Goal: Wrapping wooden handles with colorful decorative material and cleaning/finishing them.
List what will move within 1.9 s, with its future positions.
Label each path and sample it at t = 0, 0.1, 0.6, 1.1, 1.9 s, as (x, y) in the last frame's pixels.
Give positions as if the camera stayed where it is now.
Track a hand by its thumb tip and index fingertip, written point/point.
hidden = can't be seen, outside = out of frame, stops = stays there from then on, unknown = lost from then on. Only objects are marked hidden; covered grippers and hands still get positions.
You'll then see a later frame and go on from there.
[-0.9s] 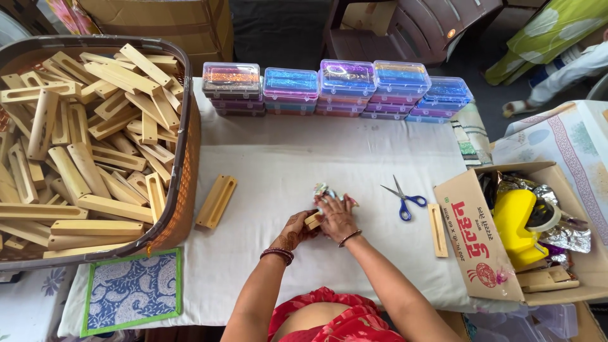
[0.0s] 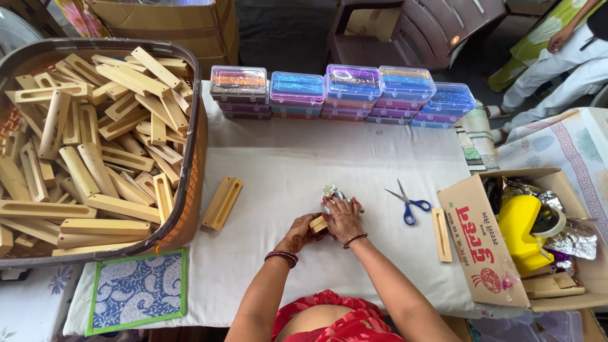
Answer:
slotted wooden handle: (322, 222) (325, 220) (338, 212) (328, 219) (324, 222)
small patterned cloth rag: (335, 196) (339, 194) (313, 203) (349, 189) (346, 191)
right hand: (322, 212)/(323, 198) (328, 209)/(330, 195) (307, 225)/(304, 206) (344, 202)/(346, 187) (334, 206)/(335, 193)

